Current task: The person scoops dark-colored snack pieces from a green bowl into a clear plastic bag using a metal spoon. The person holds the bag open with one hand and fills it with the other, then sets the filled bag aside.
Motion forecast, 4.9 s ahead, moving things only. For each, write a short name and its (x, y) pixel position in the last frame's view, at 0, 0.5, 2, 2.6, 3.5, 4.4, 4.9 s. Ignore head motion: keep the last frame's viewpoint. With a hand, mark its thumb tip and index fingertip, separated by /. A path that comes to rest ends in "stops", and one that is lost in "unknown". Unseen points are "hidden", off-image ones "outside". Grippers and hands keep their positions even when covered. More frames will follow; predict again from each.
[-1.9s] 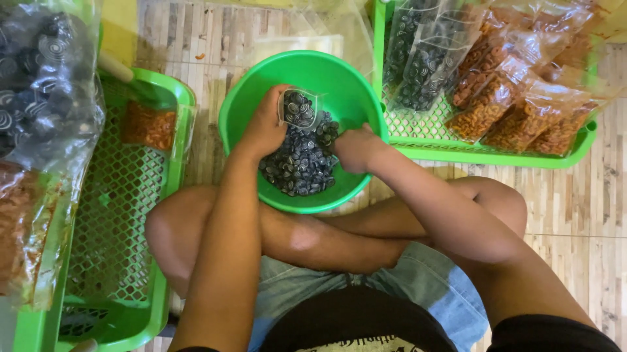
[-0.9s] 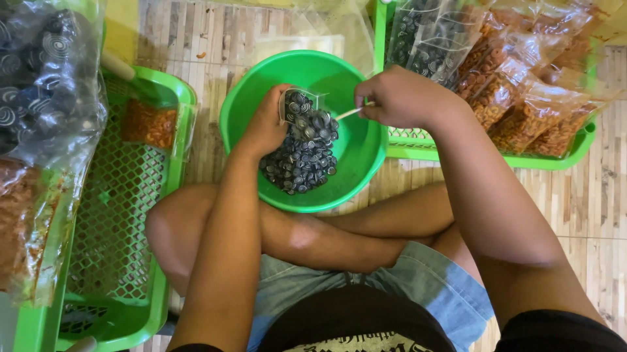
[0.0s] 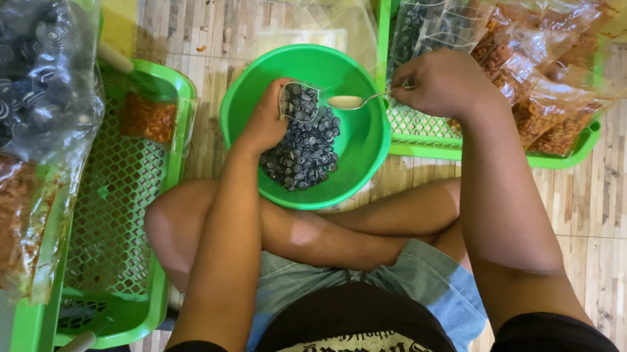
metal spoon: (368, 99) (357, 100) (347, 128) (330, 102) (355, 110) (340, 145) (352, 129)
right hand: (397, 90)/(394, 92) (372, 99)/(374, 105) (361, 123)/(361, 123) (352, 99)/(352, 106) (371, 106)/(372, 110) (348, 144)/(349, 145) (365, 125)/(361, 125)

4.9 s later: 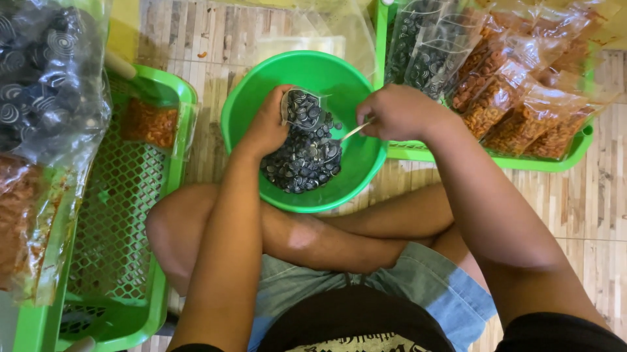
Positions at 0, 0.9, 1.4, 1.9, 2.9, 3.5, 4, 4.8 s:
metal spoon: (351, 133) (366, 93) (351, 100) (344, 146) (350, 132) (330, 107) (358, 93) hidden
left hand: (285, 118)/(297, 89) (301, 118)/(299, 90) (284, 121)/(297, 90) (287, 119)/(297, 90) (287, 117)/(298, 91) (287, 120)/(296, 90) (290, 112)/(296, 86) (291, 129)/(287, 87)
right hand: (364, 129)/(360, 128) (390, 93)/(392, 99) (367, 101)/(370, 108) (354, 131)/(358, 137) (363, 129)/(362, 127) (351, 102)/(350, 109) (385, 101)/(382, 98) (312, 153)/(338, 100)

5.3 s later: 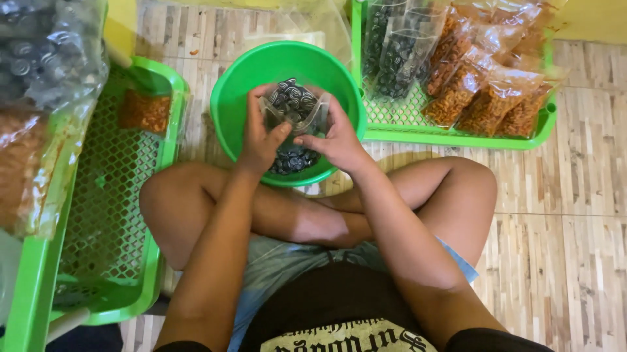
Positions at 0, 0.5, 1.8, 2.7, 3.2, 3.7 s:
clear plastic bag of dark snack pieces: (293, 110) (308, 118) (300, 121) (316, 160) (322, 166) (324, 164)
left hand: (288, 123)/(270, 87) (331, 151)/(293, 88) (317, 137)/(283, 92) (312, 127)/(307, 128) (331, 130)/(309, 139) (312, 131)/(315, 132)
right hand: (294, 140)/(308, 87) (301, 148)/(319, 90) (299, 156)/(317, 99) (306, 140)/(315, 143) (315, 134)/(317, 147) (327, 131)/(323, 144)

